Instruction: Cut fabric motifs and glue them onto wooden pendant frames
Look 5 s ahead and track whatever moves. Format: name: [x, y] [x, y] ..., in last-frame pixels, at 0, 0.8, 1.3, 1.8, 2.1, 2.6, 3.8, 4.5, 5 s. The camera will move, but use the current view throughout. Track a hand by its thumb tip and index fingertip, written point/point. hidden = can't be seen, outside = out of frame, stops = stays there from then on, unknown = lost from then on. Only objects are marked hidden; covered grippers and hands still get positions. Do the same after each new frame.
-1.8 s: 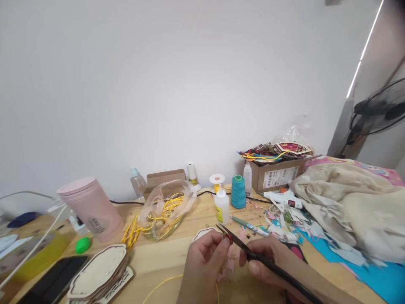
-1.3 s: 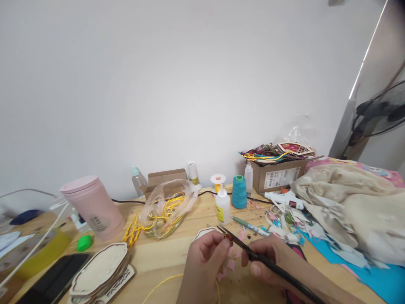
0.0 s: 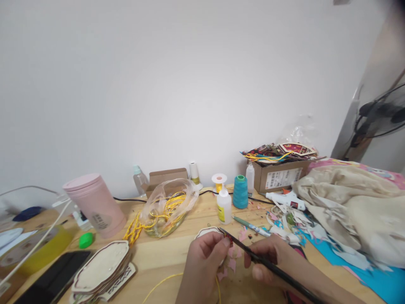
large black scissors: [263, 261] [262, 261] [260, 258] [259, 258] [259, 258] [264, 245] [269, 242] [262, 262] [261, 259]
small red fabric flower motif: [229, 239] [229, 239] [230, 237] [231, 237] [231, 237] [233, 241] [245, 247] [228, 236] [232, 238]
left hand: [233, 236]/[235, 251] [232, 236]/[234, 251] [233, 234]/[235, 250] [233, 237]/[236, 250] [235, 238]/[236, 249] [237, 239]/[238, 252] [249, 250]/[253, 258] [233, 234]/[235, 245] [233, 237]/[237, 250]
right hand: [252, 276]/[253, 280] [251, 277]/[252, 279] [251, 263]/[242, 271] [254, 266]/[244, 275] [250, 265]/[241, 273] [246, 237]/[251, 255] [246, 244]/[247, 232] [254, 274]/[244, 271] [250, 268]/[246, 273]

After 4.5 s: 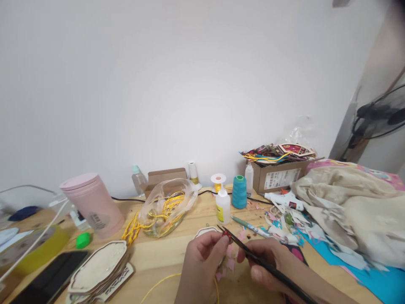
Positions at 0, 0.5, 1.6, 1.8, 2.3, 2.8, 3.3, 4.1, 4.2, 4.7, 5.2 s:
large black scissors: [261, 262] [259, 259] [259, 259] [260, 260] [259, 261] [256, 259] [256, 258] [260, 249] [261, 249] [268, 251] [267, 248]
small red fabric flower motif: [227, 236] [230, 238] [229, 239] [229, 239] [228, 238] [229, 239] [229, 238] [228, 240] [233, 246] [248, 264] [248, 262]
left hand: [232, 234]/[233, 245] [232, 237]/[236, 249] [231, 237]/[233, 249] [231, 238]/[233, 249] [229, 235]/[231, 252] [231, 239]/[231, 253] [232, 237]/[234, 251] [231, 238]/[230, 250] [235, 245]/[235, 257] [250, 265]/[248, 273] [249, 262]/[250, 271]
right hand: [252, 274]/[242, 271] [249, 267]/[244, 273] [248, 271]/[251, 279] [249, 271]/[253, 282] [248, 273]/[249, 279] [247, 268]/[249, 283] [247, 266]/[251, 279] [242, 256]/[258, 267] unknown

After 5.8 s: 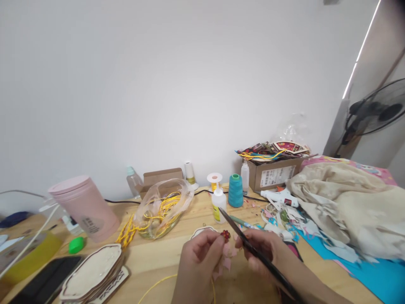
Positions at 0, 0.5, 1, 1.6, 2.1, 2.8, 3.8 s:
right hand: [243, 261]/[239, 251] [241, 272]/[231, 263] [240, 267]/[232, 264] [242, 265]/[231, 262] [241, 259]/[233, 265] [239, 265]/[235, 269] [238, 266]/[237, 276]

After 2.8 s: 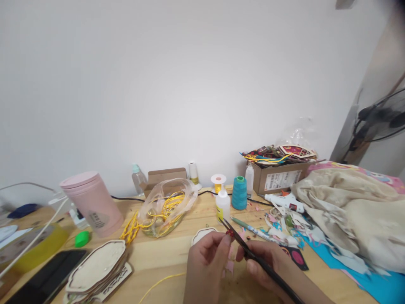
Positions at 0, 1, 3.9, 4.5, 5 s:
large black scissors: [258, 260] [257, 261] [250, 262] stops
left hand: [233, 235]/[234, 244] [231, 235]/[232, 245] [230, 239]/[229, 252] stops
right hand: [244, 268]/[239, 272] [244, 268]/[242, 279] [235, 272]/[232, 277] [239, 279]/[238, 281] [240, 277]/[241, 277]

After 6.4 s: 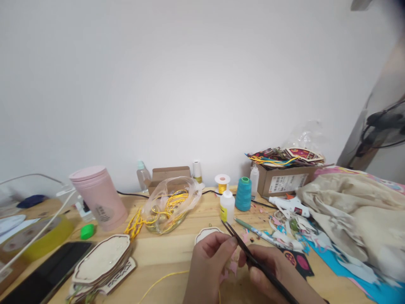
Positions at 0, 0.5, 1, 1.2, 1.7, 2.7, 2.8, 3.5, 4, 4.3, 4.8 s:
large black scissors: [257, 263] [256, 263] [264, 252] [274, 250] [276, 255] [269, 260] [269, 259] [272, 260] [274, 260] [276, 255] [274, 253]
small red fabric flower motif: [235, 240] [235, 240] [237, 239] [243, 246] [252, 255] [236, 247] [235, 248] [237, 249] [238, 249] [242, 247] [249, 253]
left hand: [235, 238]/[234, 251] [235, 238]/[235, 249] [239, 239]/[240, 250] [245, 246]/[245, 255] [256, 258]/[257, 256] [243, 244]/[247, 256] [241, 243]/[247, 255] [241, 246]/[248, 260] [240, 246]/[245, 261] [242, 245]/[246, 260] [250, 252]/[258, 258]
right hand: [243, 276]/[242, 275] [247, 272]/[244, 278] [254, 250]/[247, 259] [251, 253]/[250, 238] [252, 251]/[249, 235] [260, 268]/[257, 256] [260, 269]/[257, 255] [262, 270]/[254, 251] [263, 268]/[258, 255] [260, 256]/[264, 256] [252, 260]/[251, 241]

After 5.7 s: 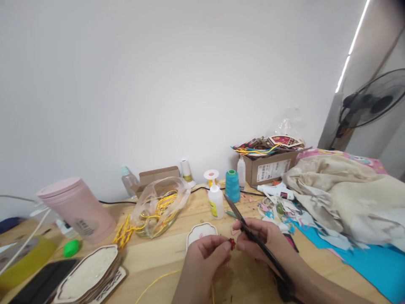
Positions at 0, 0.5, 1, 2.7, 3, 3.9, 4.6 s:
small red fabric flower motif: [232, 243] [234, 244] [234, 239] [237, 236] [236, 236] [236, 244] [229, 240]
right hand: [235, 245]/[234, 232] [236, 245]/[232, 227] [235, 241]/[235, 224] [239, 232]/[239, 220] [235, 239]/[237, 220] [234, 244]/[234, 223] [240, 261]/[234, 236]

